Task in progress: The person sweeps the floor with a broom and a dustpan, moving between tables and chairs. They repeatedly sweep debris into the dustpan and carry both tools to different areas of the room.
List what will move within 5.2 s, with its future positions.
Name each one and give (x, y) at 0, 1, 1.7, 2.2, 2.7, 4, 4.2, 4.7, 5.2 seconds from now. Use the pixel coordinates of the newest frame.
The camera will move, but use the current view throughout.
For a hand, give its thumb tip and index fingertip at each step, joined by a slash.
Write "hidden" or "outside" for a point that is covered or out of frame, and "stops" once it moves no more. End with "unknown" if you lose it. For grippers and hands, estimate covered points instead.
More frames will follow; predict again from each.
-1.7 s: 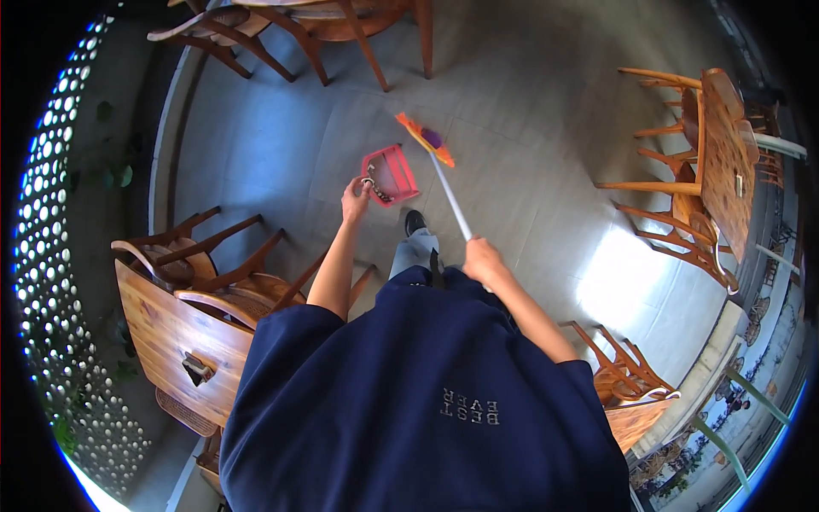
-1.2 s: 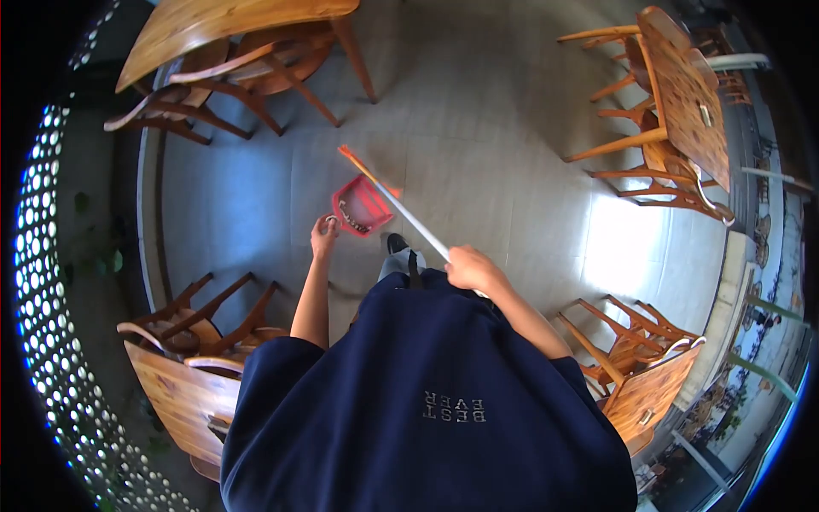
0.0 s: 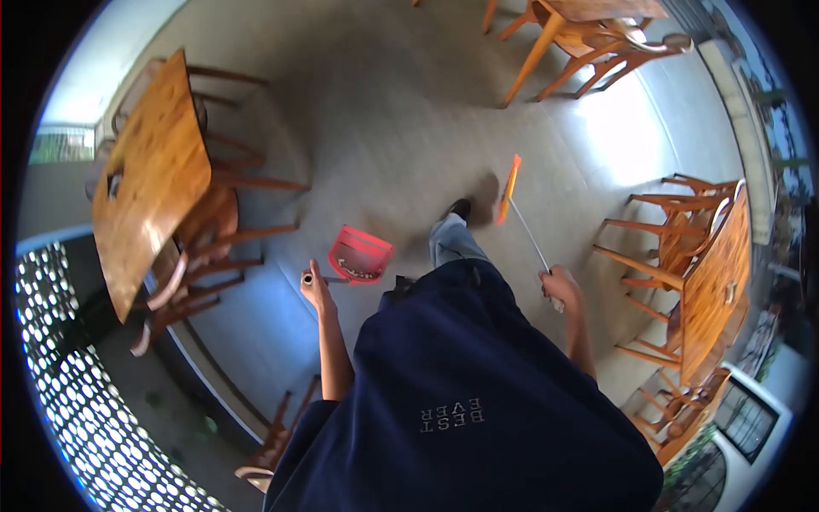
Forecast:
red long-handled dustpan: (360, 257) (457, 49) (439, 50) (440, 44) (446, 41) (447, 45) (444, 50) (459, 58) (513, 125)
orange and purple broom: (511, 198) (524, 146) (504, 125) (497, 83) (510, 87) (493, 34) (469, 35) (527, 100) (557, 264)
left hand: (312, 262)/(318, 274) (390, 25)/(385, 36) (426, 33)/(420, 37) (420, 20)/(417, 25) (438, 18)/(434, 22) (444, 33)/(440, 39) (434, 40)/(435, 39) (457, 37)/(451, 38) (531, 84)/(523, 84)
right hand: (541, 273)/(544, 281) (495, 224)/(495, 232) (439, 167)/(434, 179) (454, 133)/(447, 142) (453, 122)/(454, 131) (437, 65)/(439, 73) (436, 66)/(435, 74) (455, 160)/(443, 167) (461, 270)/(450, 271)

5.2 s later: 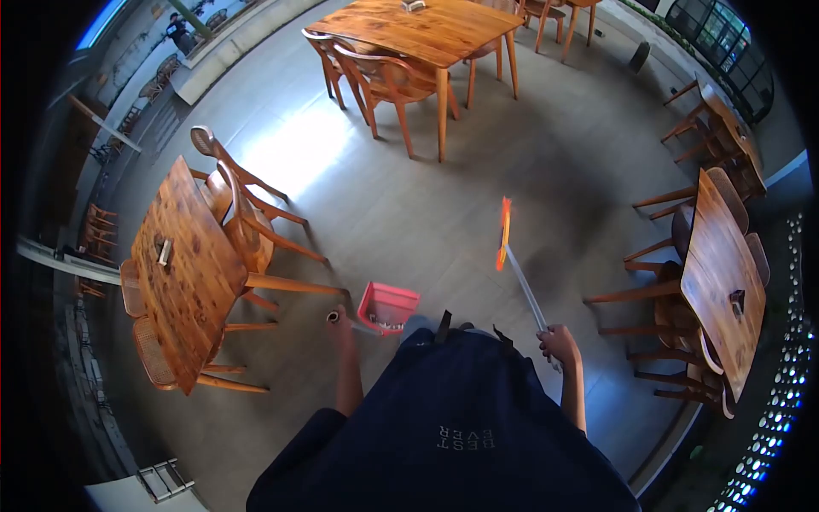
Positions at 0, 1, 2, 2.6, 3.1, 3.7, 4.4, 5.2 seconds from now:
red long-handled dustpan: (386, 310) (443, 175) (449, 152) (446, 154) (450, 158) stops
orange and purple broom: (507, 243) (483, 127) (473, 122) (463, 110) (474, 130) (475, 141) (478, 127) (467, 117)
left hand: (340, 305)/(342, 312) (421, 181)/(422, 187) (443, 170)/(450, 176) (440, 177)/(448, 181) (440, 183)/(447, 186) (444, 174)/(452, 177) (445, 174)/(453, 177) (459, 179)/(465, 184)
right hand: (540, 333)/(542, 340) (556, 198)/(564, 202) (585, 147)/(594, 149) (490, 121)/(498, 124) (493, 141)/(497, 143) (566, 175)/(572, 177) (497, 132)/(503, 136) (565, 123)/(571, 123)

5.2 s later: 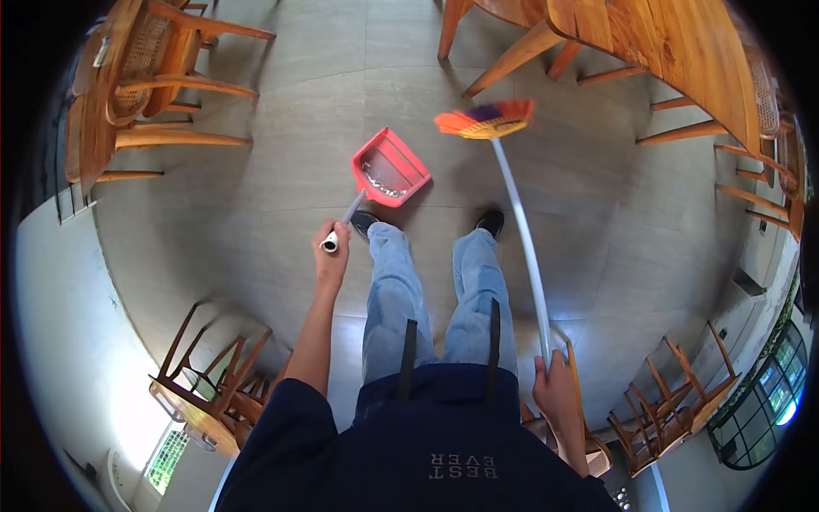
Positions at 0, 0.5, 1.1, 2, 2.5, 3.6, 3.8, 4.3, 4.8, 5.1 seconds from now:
red long-handled dustpan: (388, 170) (336, 192) (312, 187) (307, 182) (306, 189) (284, 184) (272, 186) (275, 183) (255, 205) (259, 214)
orange and purple broom: (493, 133) (301, 89) (324, 135) (395, 149) (471, 150) (298, 185) (273, 182) (298, 181) (287, 172) (272, 209)
left hand: (339, 223)/(342, 235) (308, 226)/(311, 235) (323, 218)/(323, 220) (303, 204)/(299, 208) (301, 208)/(298, 210) (291, 204)/(286, 204) (285, 205)/(280, 206) (288, 203)/(285, 201) (250, 224)/(249, 225) (252, 223)/(251, 226)
right hand: (541, 359)/(549, 363) (395, 180)/(407, 180) (418, 324)/(431, 335) (456, 376)/(461, 376) (494, 254)/(500, 257) (377, 307)/(385, 308) (367, 345)/(376, 336) (354, 331)/(367, 316) (349, 366)/(368, 349) (331, 328)/(342, 319)

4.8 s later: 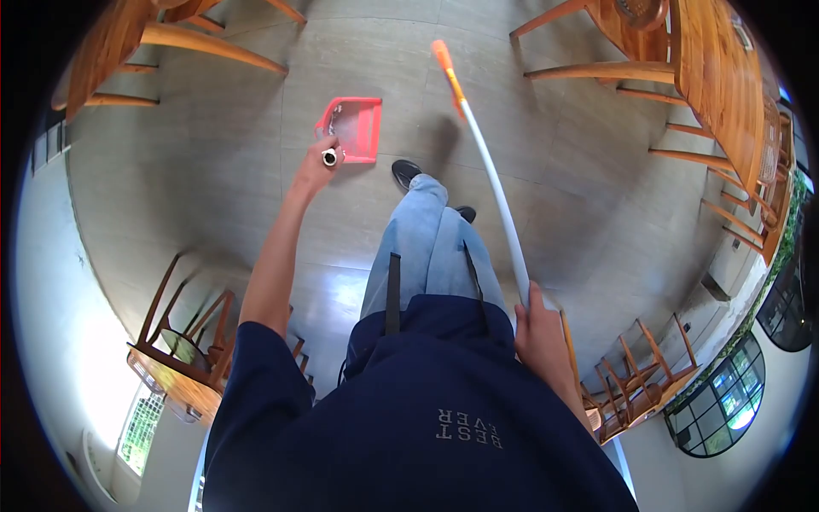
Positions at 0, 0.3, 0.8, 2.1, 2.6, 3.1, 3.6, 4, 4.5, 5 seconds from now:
red long-handled dustpan: (352, 129) (350, 141) (359, 155) (350, 144) (387, 207) (532, 263) (632, 284) (645, 248) (697, 321) (698, 301)
orange and purple broom: (461, 102) (409, 135) (463, 161) (372, 155) (559, 280) (552, 367) (605, 319) (604, 331) (623, 331) (680, 320)
left hand: (341, 149)/(336, 152) (338, 150)/(333, 154) (350, 156)/(345, 160) (327, 147)/(324, 139) (292, 189)/(300, 193) (486, 224)/(483, 219) (630, 241)/(622, 238) (688, 280)/(689, 275) (716, 302)/(713, 304) (706, 277)/(704, 276)
right hand: (520, 309)/(530, 292) (469, 274)/(473, 266) (474, 347)/(485, 330) (441, 316)/(445, 301) (496, 364)/(491, 363) (500, 400)/(490, 401) (558, 372)/(546, 374) (644, 310)/(647, 304) (614, 383)/(610, 386) (633, 368)/(630, 367)

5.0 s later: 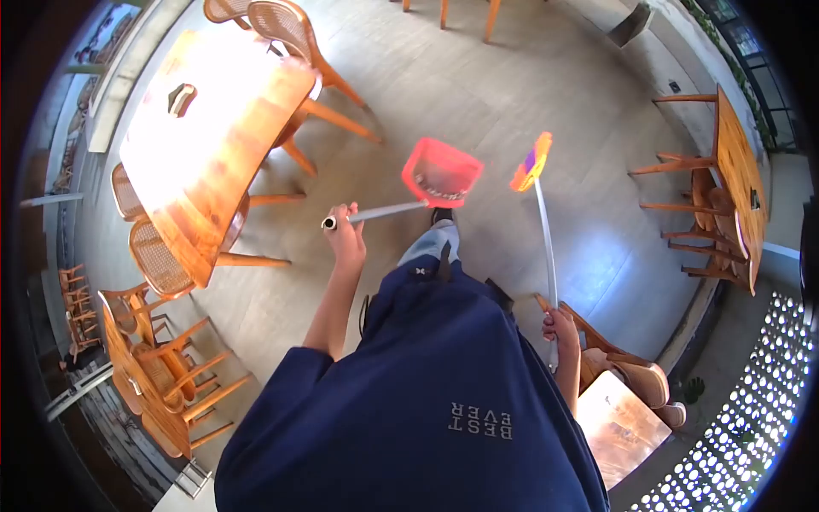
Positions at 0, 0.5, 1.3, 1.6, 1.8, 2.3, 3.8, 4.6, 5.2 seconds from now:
red long-handled dustpan: (440, 175) (399, 156) (431, 115) (414, 101) (399, 95) (390, 65) (367, 38) (370, 34) (363, 35)
orange and purple broom: (535, 173) (526, 101) (464, 56) (421, 27) (374, 11) (350, 20) outside outside (285, 12)
left hand: (343, 210)/(345, 212) (359, 162)/(365, 168) (409, 181)/(414, 187) (427, 161)/(433, 162) (429, 152)/(432, 157) (509, 74)/(508, 87) (432, 46)/(434, 56) outside/(458, 10) outside
right hand: (551, 308)/(547, 313) (585, 204)/(589, 213) (548, 76)/(551, 80) (513, 29)/(518, 30) (467, 2)/(472, 1) (384, 3)/(384, 6) outside outside (302, 0)/outside

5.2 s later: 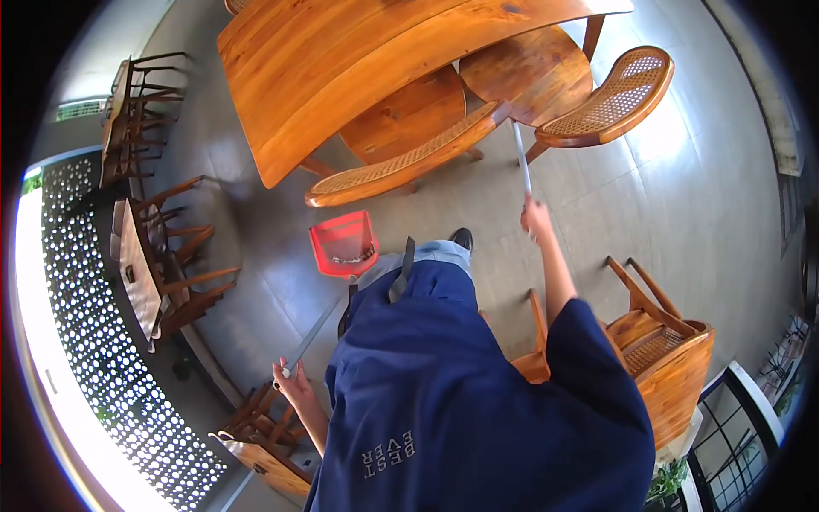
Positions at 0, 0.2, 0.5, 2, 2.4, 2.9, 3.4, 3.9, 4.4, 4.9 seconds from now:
red long-handled dustpan: (344, 246) (349, 253) (344, 262) (377, 256) (380, 261) (396, 241) (391, 254) (385, 247) (402, 242) (384, 242)
orange and purple broom: (522, 159) (520, 145) (513, 155) (508, 164) (505, 207) (545, 230) (577, 163) (554, 216) (534, 205) (488, 222)
left hand: (278, 368)/(277, 365) (280, 373)/(281, 369) (290, 376)/(279, 372) (280, 328)/(285, 328) (284, 318)/(289, 318) (288, 297)/(291, 298) (288, 308)/(292, 309) (289, 311)/(293, 312) (296, 291)/(299, 292) (290, 310)/(295, 309)
right hand: (528, 192)/(525, 213) (526, 160)/(521, 174) (524, 195)/(516, 210) (520, 260)/(514, 275) (539, 339)/(534, 355) (607, 386)/(602, 400) (593, 275)/(587, 288) (556, 327)/(554, 345) (558, 367)/(566, 372) (564, 368)/(572, 371)

